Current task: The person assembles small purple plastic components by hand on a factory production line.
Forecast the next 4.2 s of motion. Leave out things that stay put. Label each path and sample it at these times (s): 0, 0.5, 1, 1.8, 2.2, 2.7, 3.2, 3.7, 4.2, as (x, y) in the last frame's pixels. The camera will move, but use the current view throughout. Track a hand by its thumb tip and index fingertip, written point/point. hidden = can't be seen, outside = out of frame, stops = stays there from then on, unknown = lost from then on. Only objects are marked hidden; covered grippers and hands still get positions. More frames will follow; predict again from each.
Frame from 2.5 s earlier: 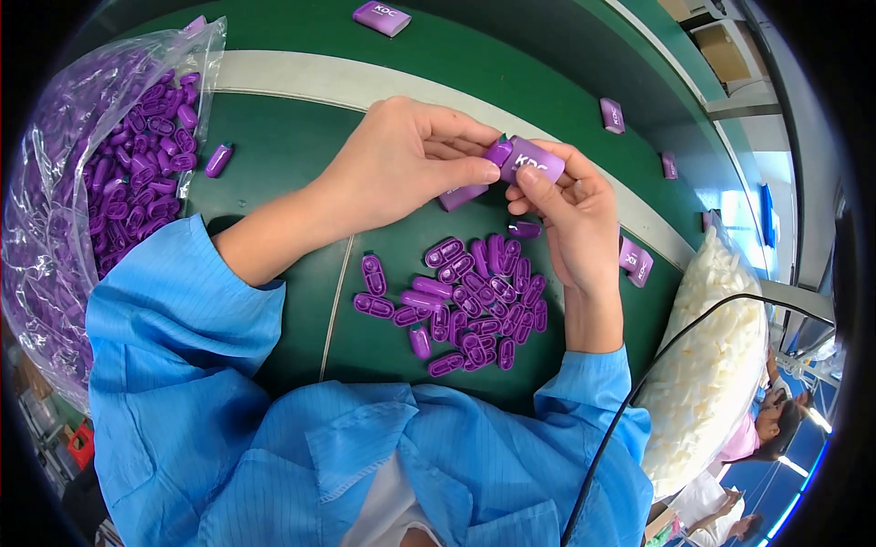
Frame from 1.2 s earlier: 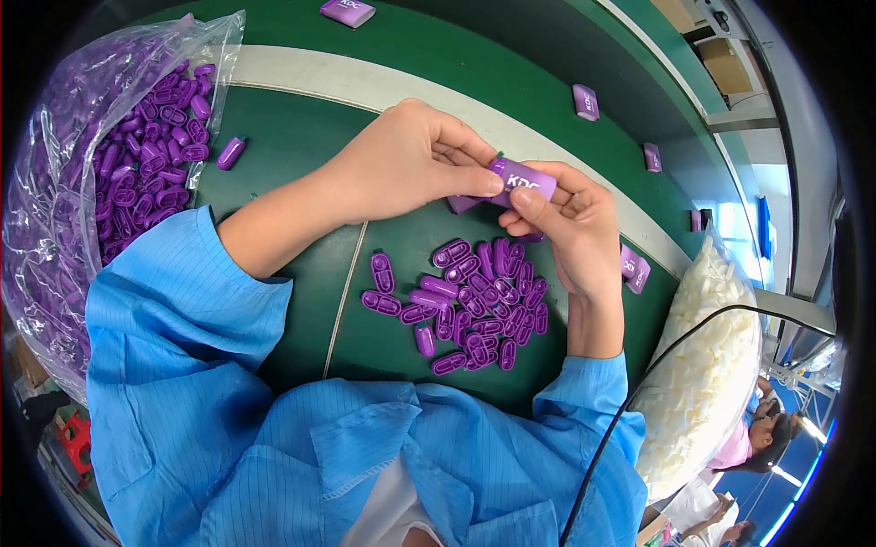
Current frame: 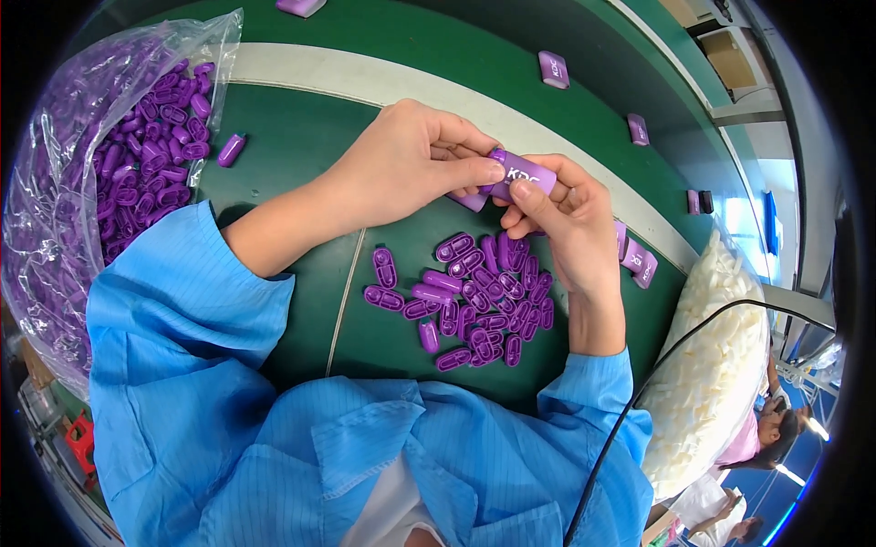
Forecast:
purple KDC shell: (527, 176) (542, 175) (436, 43) (324, 26) stops
purple KDC shell: (553, 68) (553, 68) (520, 48) (537, 170) (536, 169) (537, 183) (492, 66) (447, 31) (447, 31)
purple KDC shell: (638, 129) (638, 129) (638, 129) (638, 129) (638, 129) (638, 129) (638, 129) (577, 77) (533, 168)
purple oval end cap: (495, 163) (517, 148) (418, 31) (373, 28) stops
purple oval end cap: hidden hidden (394, 264) (497, 144) (502, 150) (502, 169) (470, 50) (422, 25) (422, 25)
purple oval end cap: (385, 298) (385, 298) (385, 298) (385, 298) (385, 298) (385, 298) (385, 298) (385, 298) (498, 154)
left hand: (493, 170)/(501, 152) (504, 167)/(524, 131) (433, 23)/(425, 20) (495, 172)/(500, 155) (495, 166)/(510, 141) (495, 187)/(508, 159) (474, 62)/(470, 52) (403, 222)/(416, 189) (488, 182)/(491, 163)
right hand: (514, 185)/(510, 167) (516, 177)/(536, 156) (520, 40)/(546, 33) (527, 180)/(526, 154) (522, 180)/(530, 153) (517, 199)/(528, 164) (544, 80)/(560, 69) (549, 77)/(574, 64) (519, 168)/(520, 147)

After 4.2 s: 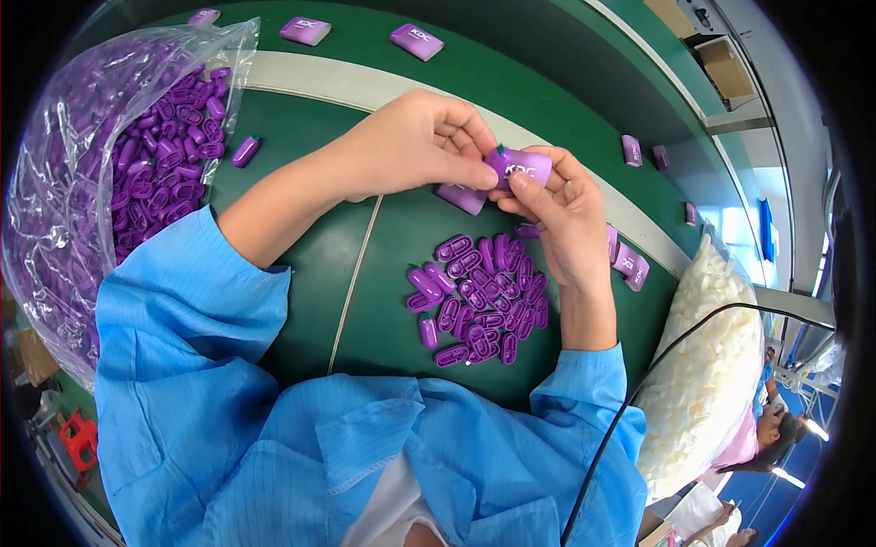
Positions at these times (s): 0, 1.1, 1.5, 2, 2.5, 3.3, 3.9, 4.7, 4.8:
purple KDC shell: (524, 168) (520, 181) (521, 169) (445, 45) (339, 23) stops
purple KDC shell: (631, 150) (631, 150) (631, 150) (592, 106) (550, 189) (512, 174) (527, 190) (526, 171) (525, 170)
purple oval end cap: (494, 160) (492, 172) (492, 154) (424, 37) (403, 36) (403, 36) (403, 36) hidden hidden
purple oval end cap: hidden hidden hidden (439, 278) (462, 267) (482, 150) (476, 138) (494, 157) (494, 157)
left hand: (485, 186)/(488, 168) (486, 195)/(486, 175) (484, 169)/(491, 138) (442, 51)/(425, 34) (436, 260)/(450, 246) (481, 167)/(499, 146) (476, 143)/(499, 126) (485, 175)/(496, 149) (486, 175)/(495, 149)
right hand: (514, 173)/(516, 154) (514, 199)/(523, 171) (507, 179)/(521, 156) (583, 107)/(602, 96) (547, 180)/(545, 176) (514, 176)/(507, 156) (509, 209)/(512, 184) (515, 182)/(523, 157) (515, 183)/(524, 157)

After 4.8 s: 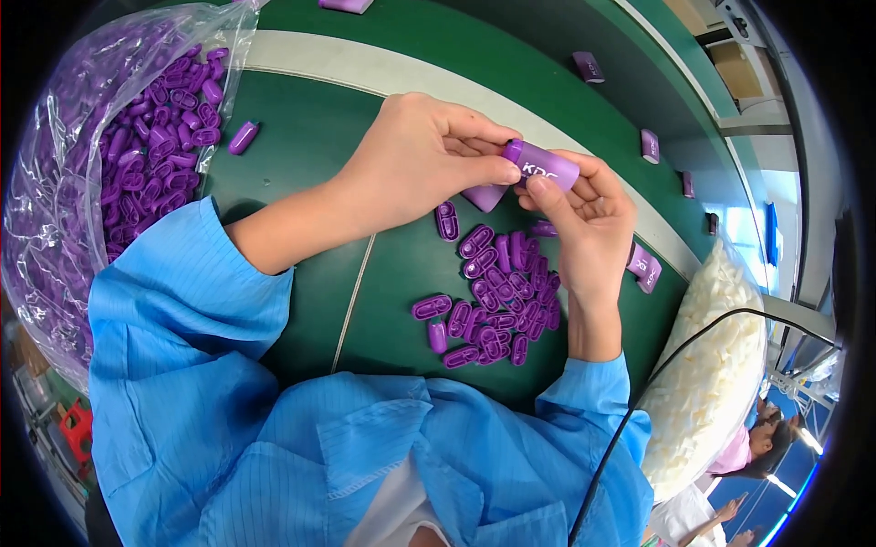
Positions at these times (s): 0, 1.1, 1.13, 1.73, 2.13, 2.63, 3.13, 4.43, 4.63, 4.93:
purple KDC shell: (547, 168) (302, 8) stops
purple KDC shell: (587, 67) (563, 127) (558, 143) (554, 155) (549, 159) (545, 169) (542, 162) (551, 162) (552, 162) (573, 157)
purple oval end cap: (513, 152) (285, 6) stops
purple oval end cap: (446, 220) (458, 233) (467, 228) (500, 136) (502, 138) (509, 153) (508, 148) (513, 140) (513, 140) (494, 120)
left hand: (504, 170)/(514, 143) (433, 233)/(457, 222) (444, 229)/(464, 214) (503, 155)/(514, 142) (495, 164)/(514, 133) (501, 171)/(518, 147) (505, 156)/(519, 135) (499, 159)/(514, 141) (498, 155)/(512, 134) (494, 137)/(502, 116)
right hand: (534, 180)/(544, 153) (557, 106)/(550, 99) (556, 117)/(549, 110) (540, 165)/(542, 144) (536, 170)/(548, 140) (530, 182)/(544, 153) (537, 167)/(541, 145) (546, 173)/(549, 147) (542, 171)/(548, 145) (563, 167)/(574, 143)

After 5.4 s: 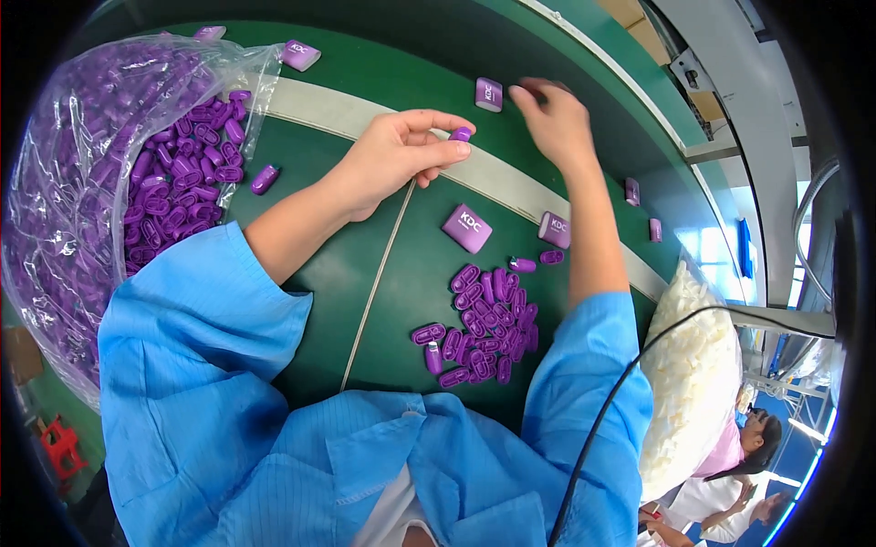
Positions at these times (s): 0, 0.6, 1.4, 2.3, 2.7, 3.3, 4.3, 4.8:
purple KDC shell: (489, 94) (521, 195) (521, 205) (514, 203) (513, 212) (509, 190) (347, 66) (347, 66)
purple KDC shell: (588, 162) (588, 162) (588, 162) (588, 162) (588, 162) (588, 162) (454, 67) (463, 166)
purple KDC shell: (467, 228) (467, 228) (467, 228) (467, 228) (467, 228) (467, 228) (467, 228) (442, 196)
purple oval end cap: (460, 135) (498, 205) (485, 233) (484, 188) (486, 202) (482, 174) (326, 64) (326, 64)
pile of purple oval end caps: (486, 325) (486, 325) (486, 325) (486, 325) (486, 325) (486, 325) (417, 259) (409, 266)
left hand: (465, 156)/(472, 138) (480, 215)/(496, 185) (485, 252)/(506, 221) (477, 205)/(488, 177) (480, 216)/(490, 193) (470, 179)/(470, 150) (374, 323)/(401, 257) (262, 169)/(268, 151)
right hand: (518, 97)/(528, 90) (530, 194)/(515, 176) (539, 208)/(518, 184) (512, 211)/(517, 184) (507, 220)/(514, 194) (512, 213)/(529, 183) (456, 87)/(479, 66) (442, 163)/(452, 134)

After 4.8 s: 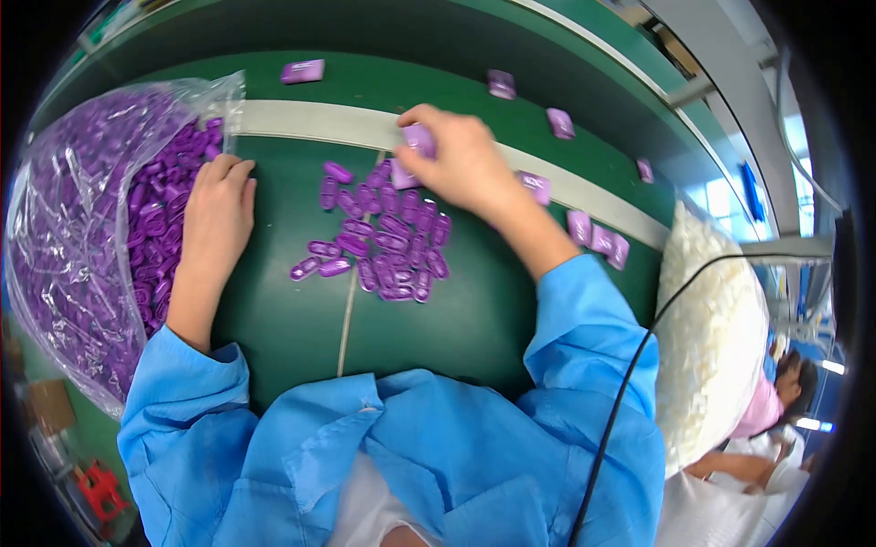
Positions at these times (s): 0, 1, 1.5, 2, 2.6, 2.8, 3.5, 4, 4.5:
purple KDC shell: (404, 172) (590, 279) (594, 290) hidden hidden hidden hidden hidden hidden
purple KDC shell: (501, 85) (501, 85) (501, 85) (396, 99) (376, 144) (376, 151) (371, 144) (382, 132) (334, 66)
purple KDC shell: (560, 123) (560, 123) (560, 123) (560, 123) (560, 123) (560, 123) (560, 123) (560, 123) (442, 86)
purple oval end cap: hidden (354, 125) (368, 117) (368, 132) (391, 155) (393, 161) (391, 143) (387, 127) hidden
left hand: (246, 181)/(248, 164) (359, 135)/(360, 110) (368, 123)/(374, 100) (369, 141)/(377, 126) (392, 173)/(392, 150) (392, 179)/(391, 159) (392, 174)/(386, 125) (383, 140)/(384, 108) (344, 91)/(349, 70)
right hand: (406, 146)/(412, 117) (595, 261)/(614, 234) (540, 164)/(544, 142) (434, 99)/(443, 82) (424, 165)/(419, 148) unknown

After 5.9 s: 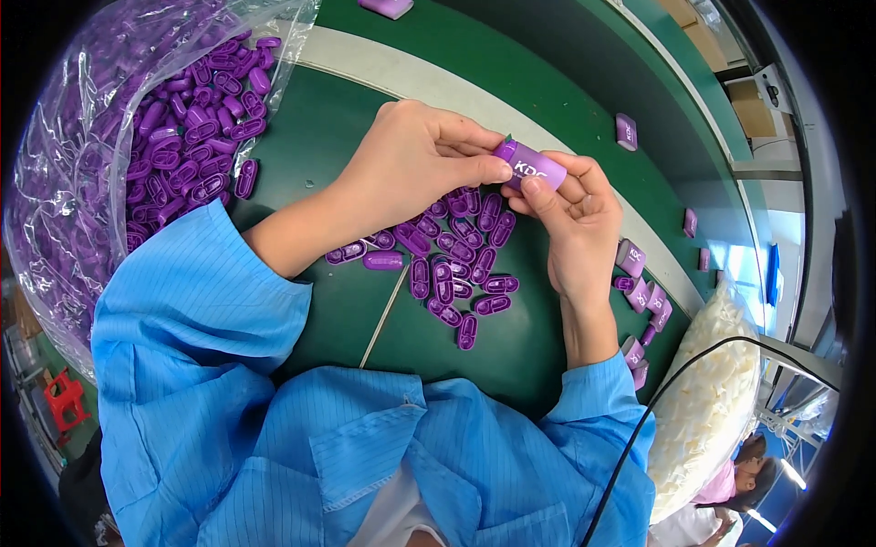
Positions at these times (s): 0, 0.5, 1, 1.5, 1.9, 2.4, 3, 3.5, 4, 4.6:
purple KDC shell: (537, 170) (539, 160) (465, 193) (499, 181) (523, 180) (525, 175) (521, 118) (440, 33) (440, 33) hidden
purple KDC shell: (626, 131) (626, 131) (626, 131) (626, 131) (626, 131) (626, 131) (626, 131) (540, 72) (543, 208) (543, 208)
purple KDC shell: (690, 223) (690, 223) (690, 223) (690, 223) (690, 223) (690, 223) (690, 223) (690, 223) (690, 223) (572, 149)
purple oval end cap: (505, 152) (513, 147) (495, 155) (473, 165) (495, 160) (496, 155) (494, 99) (415, 10) (437, 33) (464, 63)
left hand: (496, 166)/(502, 142) (492, 132)/(501, 118) (480, 80)/(521, 189) (494, 93)/(518, 137) (491, 173)/(494, 160) (490, 171)/(497, 155) (494, 110)/(491, 93) (410, 42)/(416, 26) (401, 5)/outside (469, 62)/(473, 42)
right hand: (529, 178)/(539, 155) (546, 164)/(543, 148) (487, 193)/(479, 174) (510, 178)/(493, 168) (521, 181)/(522, 165) (519, 182)/(523, 164) (520, 122)/(531, 108) (540, 68)/(558, 57) (536, 121)/(543, 120) (553, 143)/(563, 125)

